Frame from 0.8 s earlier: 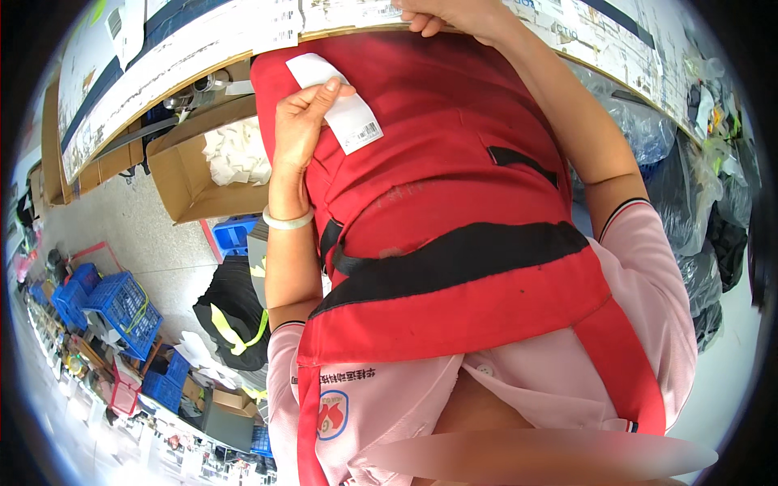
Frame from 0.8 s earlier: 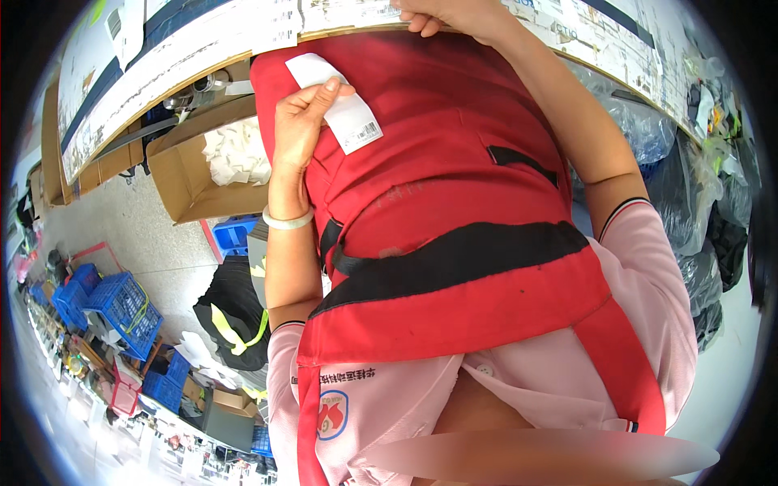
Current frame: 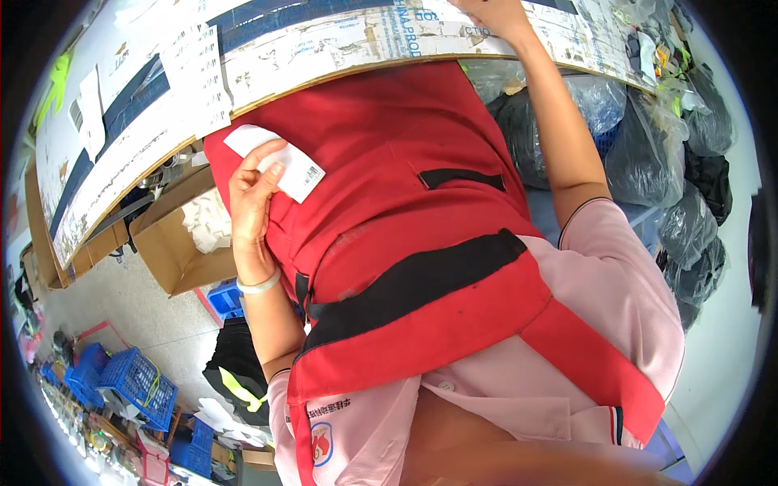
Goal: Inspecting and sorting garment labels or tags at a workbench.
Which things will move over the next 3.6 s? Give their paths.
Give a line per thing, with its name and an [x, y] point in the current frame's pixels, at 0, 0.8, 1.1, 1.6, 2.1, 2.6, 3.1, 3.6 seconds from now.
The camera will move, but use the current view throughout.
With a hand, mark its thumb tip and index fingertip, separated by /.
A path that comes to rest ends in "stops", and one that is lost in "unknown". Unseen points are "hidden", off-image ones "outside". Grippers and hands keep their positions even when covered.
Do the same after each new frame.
white label backing strip: [275, 160] [272, 143] [280, 144] [276, 154] [277, 155] [277, 152] [276, 153] [218, 221]
small white barcode sticker: [308, 181] [299, 148] [299, 123] hidden hidden hidden hidden hidden
left hand: [278, 157]/[282, 143] [302, 159]/[305, 153] [266, 152]/[300, 156] [269, 146]/[293, 147] [274, 148]/[293, 147] [274, 145]/[293, 144] [271, 148]/[285, 145] [206, 223]/[207, 215]
right hand: outside/[466, 4] [312, 140]/[312, 142] [313, 105]/[310, 107] [315, 51]/[320, 58] [316, 52]/[321, 59] [315, 50]/[322, 60] outside/[475, 6] outside

